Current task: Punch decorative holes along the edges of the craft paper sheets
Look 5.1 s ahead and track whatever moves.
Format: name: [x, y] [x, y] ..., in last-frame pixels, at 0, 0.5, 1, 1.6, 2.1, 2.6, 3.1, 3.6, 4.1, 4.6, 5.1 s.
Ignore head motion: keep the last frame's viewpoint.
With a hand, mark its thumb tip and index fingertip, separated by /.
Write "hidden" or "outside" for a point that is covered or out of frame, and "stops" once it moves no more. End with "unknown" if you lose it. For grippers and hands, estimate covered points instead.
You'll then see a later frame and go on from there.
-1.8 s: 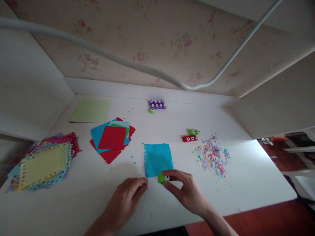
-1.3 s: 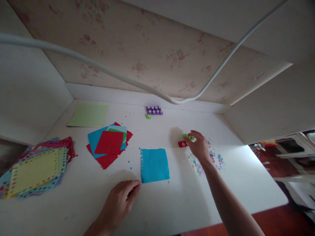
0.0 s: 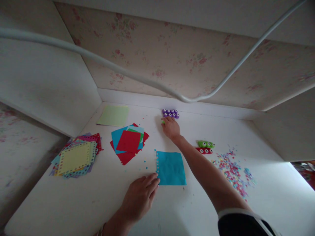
blue paper sheet with punched edge: [171, 168] [171, 168] [171, 168] [177, 160] [177, 161] [184, 161] [179, 164] [176, 163] [171, 161] stops
green craft punch: [163, 121] [169, 131] [163, 177] [157, 170] [157, 170] [159, 170] [158, 169] [159, 171] stops
left hand: [156, 186]/[161, 180] [162, 179]/[166, 173] [161, 180]/[164, 170] [155, 174]/[158, 166] [157, 174]/[158, 167] [157, 174]/[157, 166] [158, 173]/[158, 166] [158, 175]/[159, 168] stops
right hand: [164, 124]/[161, 120] [170, 134]/[169, 130] [165, 183]/[163, 173] [179, 170]/[184, 157] [181, 167]/[188, 156] [191, 165]/[191, 165] [186, 167]/[186, 165] [184, 167]/[184, 164] [177, 175]/[179, 161] [173, 178]/[173, 167] [174, 178]/[172, 167]

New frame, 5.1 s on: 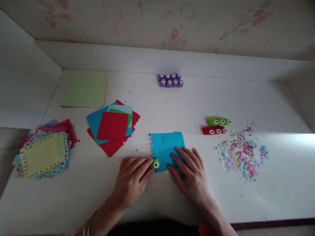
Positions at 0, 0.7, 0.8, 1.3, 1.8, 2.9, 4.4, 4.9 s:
green craft punch: [155, 164] hidden hidden hidden [145, 164] [179, 167] hidden hidden
purple craft punch: [181, 83] [181, 83] [181, 83] [181, 83] [181, 83] [181, 83] [178, 83] [180, 97]
left hand: [152, 169]/[153, 161] [157, 162]/[157, 161] [158, 162]/[157, 162] [154, 160]/[155, 163] [144, 162]/[145, 159] [151, 196]/[158, 186] unknown
right hand: [173, 167]/[171, 156] [172, 167]/[172, 156] [172, 167]/[171, 156] [172, 168]/[171, 157] [171, 169]/[171, 158] [186, 171]/[180, 163] [178, 90]/[177, 79] [183, 99]/[178, 97]

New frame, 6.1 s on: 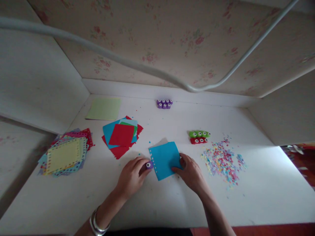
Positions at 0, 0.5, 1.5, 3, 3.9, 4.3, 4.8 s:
blue paper sheet with punched edge: [166, 160] [167, 151] [167, 151] [161, 152] stops
left hand: [150, 168]/[150, 162] [148, 166]/[146, 160] [149, 167]/[148, 160] [149, 170]/[149, 163] [151, 167]/[152, 160] [153, 161]/[152, 166] [152, 162]/[152, 166]
right hand: [175, 165]/[177, 158] [176, 158]/[175, 162] [175, 158]/[175, 162] [164, 164]/[162, 154] stops

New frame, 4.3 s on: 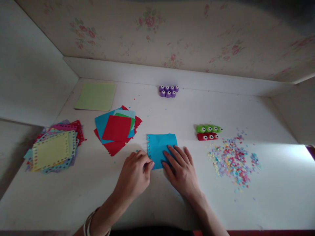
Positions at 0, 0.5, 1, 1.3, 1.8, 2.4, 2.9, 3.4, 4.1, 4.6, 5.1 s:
purple craft punch: [146, 165] [142, 165] [138, 166] [146, 173] [175, 168] [222, 121] [220, 124] stops
purple craft punch: [173, 94] [173, 94] [173, 94] [173, 94] [173, 94] [173, 94] [173, 94] [174, 94] [179, 98] [161, 125] [152, 159]
left hand: [151, 161]/[151, 166] [151, 161]/[150, 166] [139, 170]/[140, 161] [145, 174]/[148, 163] [154, 174]/[155, 159] [148, 171]/[152, 163] [145, 169]/[150, 163] [143, 168]/[151, 160] [142, 166]/[149, 157] [141, 166]/[143, 157] [152, 165]/[150, 150]
right hand: [166, 163]/[164, 153] [166, 163]/[163, 152] [165, 163]/[164, 153] [165, 170]/[161, 156] [178, 168]/[173, 159] [221, 120]/[221, 118] [218, 118]/[220, 116] [176, 101]/[174, 93] [180, 105]/[176, 97] [162, 127]/[159, 115] [165, 143]/[163, 129]

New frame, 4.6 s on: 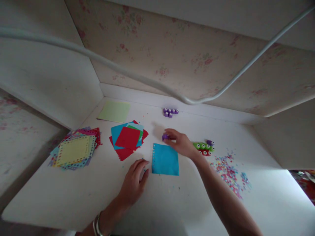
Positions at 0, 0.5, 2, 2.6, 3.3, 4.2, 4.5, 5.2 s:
blue paper sheet with punched edge: [165, 159] [167, 159] [171, 173] [169, 175] [170, 175] [170, 177] [170, 177] [167, 179]
purple craft punch: [165, 137] [158, 165] [149, 170] [149, 168] [150, 168] [151, 168] stops
left hand: [148, 170]/[149, 163] [156, 171]/[155, 158] [146, 175]/[147, 167] [147, 173]/[148, 165] [147, 173]/[149, 165] [148, 173]/[151, 166] [149, 173]/[151, 166] [150, 176]/[151, 166]
right hand: [166, 139]/[164, 130] [168, 152]/[167, 141] [177, 168]/[177, 170] [174, 169]/[176, 173] [175, 170]/[177, 174] [175, 170]/[178, 176] [175, 170]/[177, 175] [172, 173]/[172, 177]

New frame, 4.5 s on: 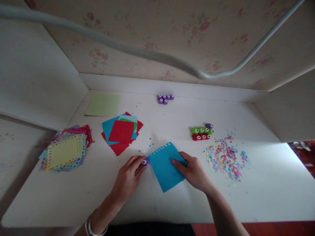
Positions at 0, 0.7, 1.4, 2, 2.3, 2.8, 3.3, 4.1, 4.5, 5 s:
blue paper sheet with punched edge: [168, 167] [166, 169] [165, 170] [164, 170] [164, 170] [165, 169] [168, 157] [165, 155] stops
purple craft punch: [146, 161] [147, 163] [147, 162] [147, 161] [148, 160] [138, 160] [141, 163] [189, 135] [206, 124] [205, 125]
left hand: [146, 165]/[147, 158] [148, 168]/[148, 158] [146, 166]/[147, 158] [148, 158]/[147, 162] [147, 158]/[147, 163] [137, 160]/[138, 158] [140, 168]/[139, 157] [155, 170]/[159, 165] [154, 172]/[158, 167] [154, 171]/[158, 167]
right hand: [173, 160]/[175, 164] [170, 163]/[171, 166] [170, 163]/[170, 165] [170, 162]/[171, 167] [170, 163]/[170, 167] [172, 163]/[171, 165] [172, 153]/[170, 141] [192, 136]/[189, 131] [208, 123]/[206, 123] [211, 120]/[209, 121]

